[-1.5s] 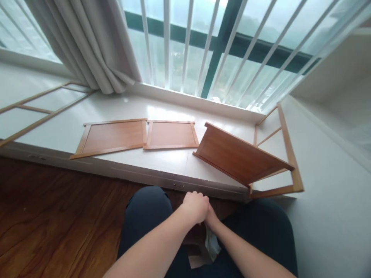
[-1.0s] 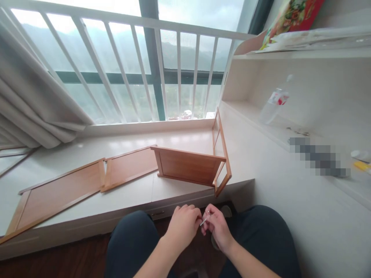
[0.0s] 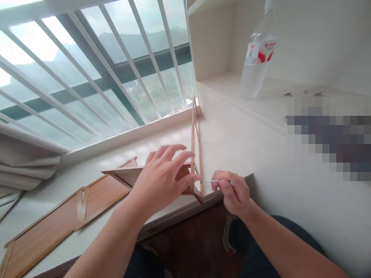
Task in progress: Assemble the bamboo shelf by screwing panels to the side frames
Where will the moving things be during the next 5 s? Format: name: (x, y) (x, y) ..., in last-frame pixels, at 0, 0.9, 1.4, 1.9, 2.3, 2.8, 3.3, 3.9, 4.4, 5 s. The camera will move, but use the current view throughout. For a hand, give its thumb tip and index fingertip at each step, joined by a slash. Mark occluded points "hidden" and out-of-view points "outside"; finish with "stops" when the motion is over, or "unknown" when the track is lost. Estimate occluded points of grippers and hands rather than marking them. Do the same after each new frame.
small metal screwdriver: (216, 181) (203, 169) (205, 169) (205, 169) (206, 168) stops
large bamboo shelf panel: (128, 177) (142, 181) (140, 181) (140, 182) stops
left hand: (199, 176)/(194, 159) (198, 174)/(199, 154) stops
right hand: (221, 182)/(215, 189) (209, 168)/(206, 180) (209, 168)/(206, 177) (214, 166)/(211, 179) (209, 163)/(217, 181) (209, 163)/(216, 177) (207, 162)/(217, 176) (208, 159)/(217, 178) (207, 162)/(219, 175) (206, 163)/(219, 177)

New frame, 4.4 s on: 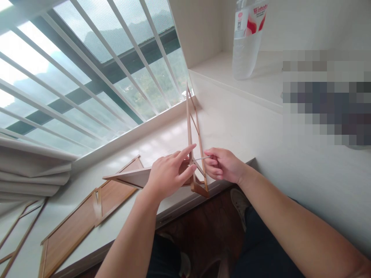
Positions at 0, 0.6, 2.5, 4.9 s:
small metal screwdriver: (202, 158) (200, 156) outside hidden
bamboo ladder-like side frame: (195, 144) (195, 143) (188, 150) (188, 150)
large bamboo shelf panel: (139, 178) (139, 179) (130, 204) (130, 204)
left hand: (194, 164)/(195, 146) (195, 165)/(194, 146) (208, 265)/(218, 277) unknown
right hand: (203, 152)/(216, 163) (202, 153)/(216, 166) outside (228, 261)/(230, 260)

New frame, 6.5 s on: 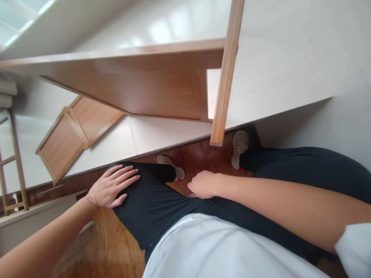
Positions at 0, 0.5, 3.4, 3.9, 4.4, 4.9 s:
right hand: (197, 194)/(195, 190) (199, 193)/(197, 193) (203, 192)/(204, 195) (203, 192)/(203, 195) (201, 192)/(201, 194) (203, 194)/(202, 191)

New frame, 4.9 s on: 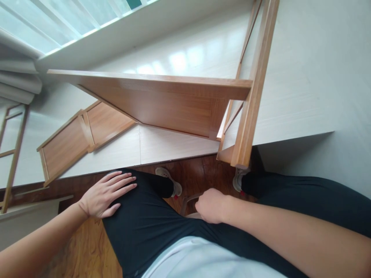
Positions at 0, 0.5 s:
right hand: (204, 215)/(203, 212) (194, 206)/(199, 202)

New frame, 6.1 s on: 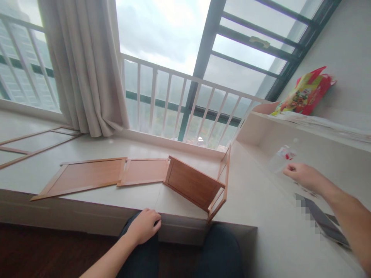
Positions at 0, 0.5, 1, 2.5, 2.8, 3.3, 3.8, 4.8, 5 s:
large bamboo shelf panel: (192, 184) (192, 184) (192, 184) (191, 182) (191, 183) (185, 186) (185, 192) (185, 191) (178, 190)
small dark screw: hidden hidden hidden (222, 195) (222, 197) (224, 201) (225, 204) (226, 210) (229, 208)
left hand: (160, 221)/(157, 228) (164, 231)/(164, 239) (177, 238)/(179, 243) (200, 199)/(198, 198) (203, 224)/(201, 224) (207, 223)/(210, 222) stops
right hand: (284, 171)/(292, 177) (235, 207)/(238, 211) (222, 195)/(224, 201) (221, 197)/(223, 203) (222, 198)/(222, 203) (223, 202)/(222, 206) (225, 210)/(224, 214) (227, 207)/(227, 212) (230, 205)/(230, 210)

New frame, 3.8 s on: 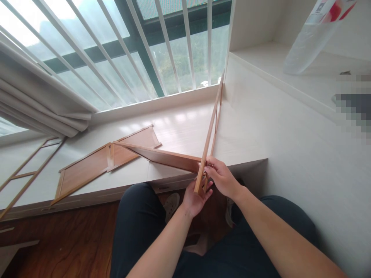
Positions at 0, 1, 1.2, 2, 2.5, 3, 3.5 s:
small dark screw: (204, 159) (206, 166) (209, 163) (209, 176) (207, 178) stops
right hand: (204, 166)/(204, 171) (205, 163)/(209, 168) (209, 159)/(212, 164) (212, 177)/(211, 180) (209, 181)/(207, 181) (208, 180)/(207, 180) (207, 182)/(212, 186)

